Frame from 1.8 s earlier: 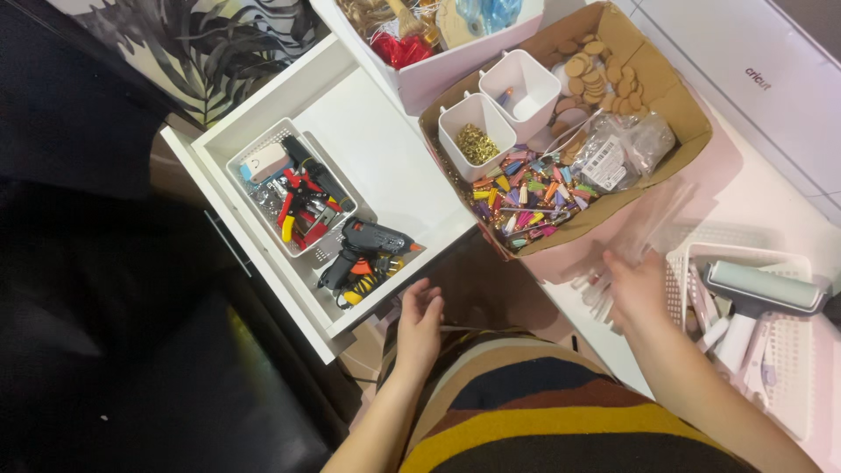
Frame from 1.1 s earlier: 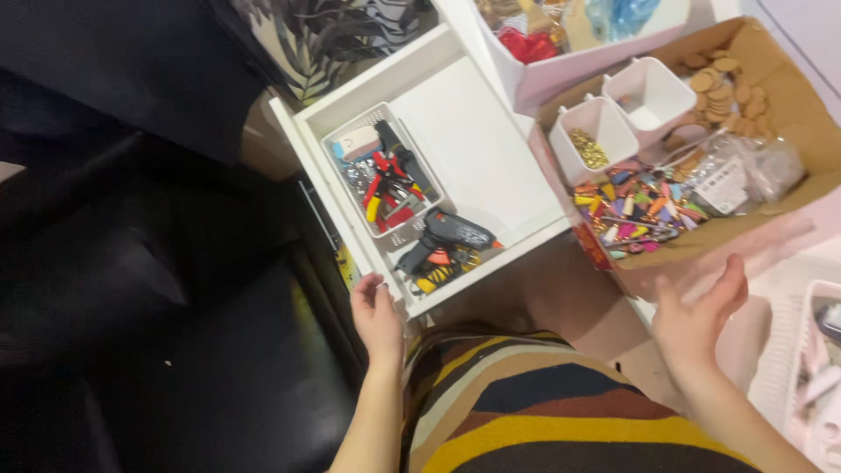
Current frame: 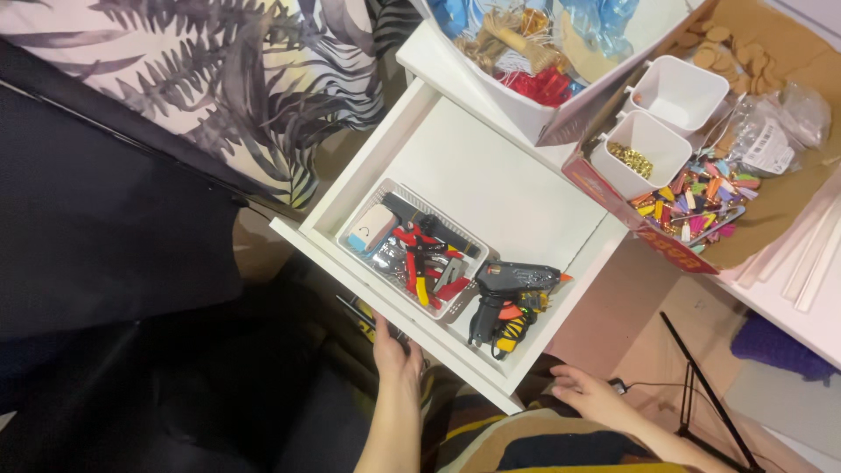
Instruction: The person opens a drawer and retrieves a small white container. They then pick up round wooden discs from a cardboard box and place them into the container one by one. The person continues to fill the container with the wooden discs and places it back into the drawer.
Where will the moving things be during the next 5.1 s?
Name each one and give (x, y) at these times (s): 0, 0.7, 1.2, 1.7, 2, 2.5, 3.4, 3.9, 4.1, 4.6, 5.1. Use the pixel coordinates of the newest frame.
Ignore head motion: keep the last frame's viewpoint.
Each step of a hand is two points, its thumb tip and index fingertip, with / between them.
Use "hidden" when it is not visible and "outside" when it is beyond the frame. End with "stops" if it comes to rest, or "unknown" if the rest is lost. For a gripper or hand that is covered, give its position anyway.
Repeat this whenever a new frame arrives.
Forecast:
white drawer with tools and glue gun: (451, 240) (492, 189) (511, 159) (464, 167) (497, 137) stops
small white container with gold beads: (640, 154) (640, 154) (640, 154) (640, 154) (640, 154) (640, 154) (749, 160) (672, 253) (663, 254) (627, 209) (577, 83)
white box of ribbons and twine: (545, 53) (545, 53) (545, 53) (545, 53) (545, 53) (545, 53) (545, 53) (545, 53) outside outside outside
left hand: (376, 306)/(392, 301) (457, 200)/(447, 202) (494, 154)/(482, 154) (468, 162)/(486, 167) (478, 305)/(481, 308) (498, 349)/(494, 342) (470, 301)/(473, 297) (568, 142)/(570, 97) (584, 111)/(586, 66) (399, 51)/(394, 49) (499, 122)/(507, 74)
right hand: (556, 390)/(552, 372) (590, 365)/(565, 382) (586, 376)/(575, 382) (631, 367)/(622, 355) (741, 235)/(753, 222) (731, 206)/(744, 176) (723, 213)/(743, 210) (647, 302)/(668, 299) (637, 300)/(662, 295) (606, 258)/(631, 251) (545, 120)/(570, 111)

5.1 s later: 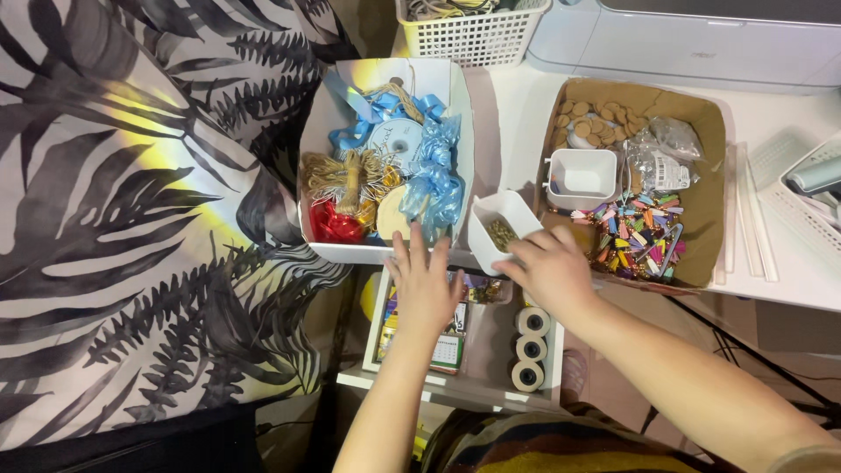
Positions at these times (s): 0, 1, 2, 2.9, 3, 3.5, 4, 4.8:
small white container with gold beads: (505, 230) (484, 214) (493, 217) stops
small white plastic container: (582, 177) (581, 182) (510, 174) (511, 166) (511, 166) (511, 166) (503, 168) (644, 218)
left hand: (459, 274)/(446, 239) (478, 263)/(488, 234) (495, 258)/(496, 243) (540, 421)/(521, 406) (535, 425)/(516, 413) (541, 358)/(525, 341) (541, 329)/(514, 312) (580, 295)/(546, 252)
right hand: (494, 261)/(510, 247) (598, 211)/(598, 203) (511, 213)/(514, 197) (498, 203)/(489, 195) (493, 196)/(494, 188) (544, 188)/(558, 189) (503, 201)/(507, 202) (629, 270)/(635, 261)

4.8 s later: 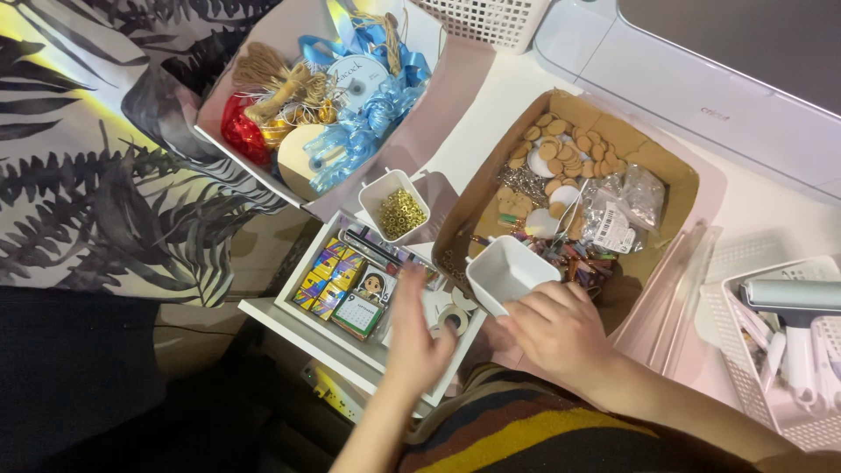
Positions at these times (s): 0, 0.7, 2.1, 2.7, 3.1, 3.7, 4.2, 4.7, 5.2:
small white plastic container: (510, 275) (397, 372) (430, 375) (449, 373) (445, 377) (455, 369) (455, 378) (457, 378) (467, 378)
white round disc: (564, 200) (564, 200) hidden hidden (580, 174) (561, 200) (543, 224) stops
handful of wooden discs: hidden hidden hidden hidden hidden (537, 241) (455, 363) (455, 362) (466, 356)
left hand: (445, 323)/(426, 268) (431, 407)/(336, 373) (460, 413)/(379, 366) (473, 410)/(403, 349) (471, 414)/(399, 352) (478, 410)/(409, 344) (476, 418)/(409, 350) (477, 420)/(410, 351) (482, 416)/(423, 344)
right hand: (497, 319)/(511, 311) (519, 246)/(512, 232) (513, 290)/(514, 266) (566, 206)/(551, 168) (578, 197)/(567, 165) (530, 247)/(522, 233) (545, 227)/(533, 210) (568, 253)/(570, 217) (565, 225)/(564, 213)

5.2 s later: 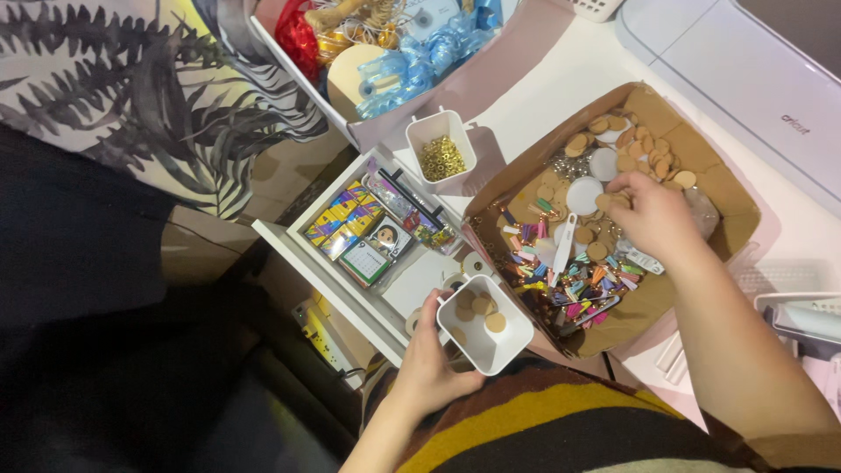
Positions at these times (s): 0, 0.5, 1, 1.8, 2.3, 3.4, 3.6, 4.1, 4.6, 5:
small white plastic container: (485, 325) (486, 323) (480, 325) (476, 326) (483, 328) (509, 328) (509, 333) (503, 323) (490, 318) (495, 314)
handful of wooden discs: (481, 310) (472, 313) (471, 320) (469, 323) (476, 326) (502, 326) (505, 332) (501, 325) (489, 320) (495, 317)
handful of wooden discs: hidden hidden hidden hidden hidden hidden hidden hidden (640, 164) (627, 181)
left hand: (484, 370)/(440, 289) (483, 371)/(439, 289) (481, 373)/(431, 294) (483, 373)/(431, 295) (486, 377)/(437, 296) (505, 375)/(469, 290) (508, 377)/(468, 292) (505, 374)/(458, 288) (495, 366)/(442, 285) (501, 366)/(446, 284)
right hand: (609, 203)/(609, 193) (520, 314)/(499, 304) (592, 253)/(582, 238) (606, 235)/(610, 231) (586, 252)/(589, 233) (624, 262)/(614, 245) (606, 271)/(597, 264) (568, 262)/(550, 244) (620, 182)/(617, 150) (615, 191)/(615, 171)

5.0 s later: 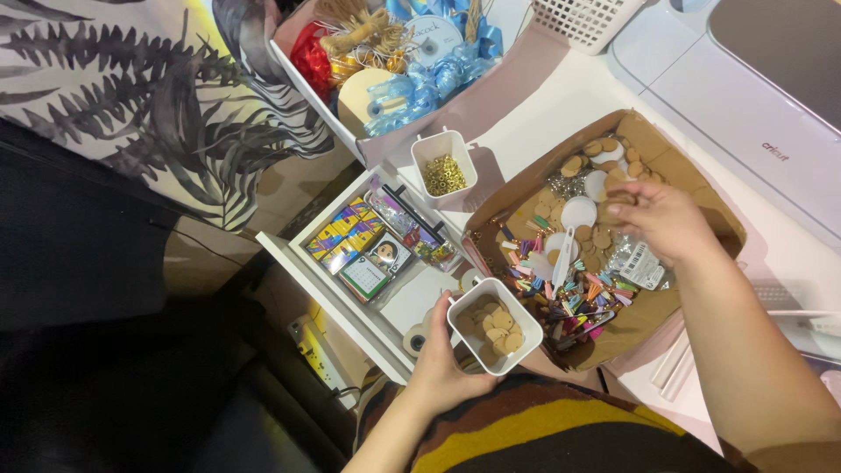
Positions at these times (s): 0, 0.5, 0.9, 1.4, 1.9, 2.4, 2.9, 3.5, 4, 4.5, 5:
small white plastic container: (494, 326) (494, 330) (480, 329) (472, 327) (474, 326) (470, 322) (481, 317) (479, 322) (483, 328) (483, 333) (480, 335)
white round disc: (578, 214) (578, 214) (578, 214) (578, 214) (578, 214) (578, 214) (578, 214) (578, 214) (578, 214) (578, 214) (554, 250)
handful of wooden discs: (494, 328) (485, 339) (482, 335) (478, 333) (480, 333) (476, 330) (483, 325) (480, 326) (484, 331) (482, 337) (479, 339)
handful of wooden discs: (620, 201) (508, 328) hidden hidden hidden hidden hidden hidden hidden hidden hidden
left hand: (500, 377)/(447, 295) (498, 378)/(455, 294) (488, 380)/(436, 298) (482, 379)/(425, 297) (484, 378)/(428, 296) (481, 374)/(423, 294) (489, 369)/(434, 290) (487, 373)/(432, 295) (491, 375)/(437, 298) (490, 383)/(437, 303) (486, 385)/(434, 306)
right hand: (609, 210)/(609, 192) (521, 342)/(502, 324) (581, 194)/(571, 184) (608, 182)/(600, 157) (591, 171)/(568, 150) (565, 180)/(559, 172) (530, 270)/(511, 254) (601, 248)/(599, 231) (586, 249)/(593, 254) (561, 260)/(556, 253) (564, 241)/(557, 223)

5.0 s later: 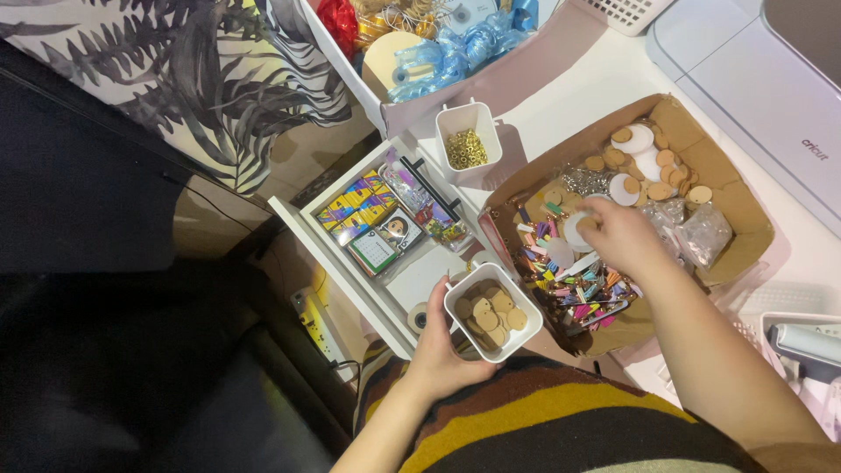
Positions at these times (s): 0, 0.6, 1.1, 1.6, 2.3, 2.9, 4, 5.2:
right hand: (584, 224)/(578, 206) (561, 202)/(552, 177) (547, 216)/(549, 208) (568, 218)/(559, 201) (594, 256)/(594, 259) (574, 256)/(570, 243) (579, 225)/(580, 211) (578, 230)/(580, 226)

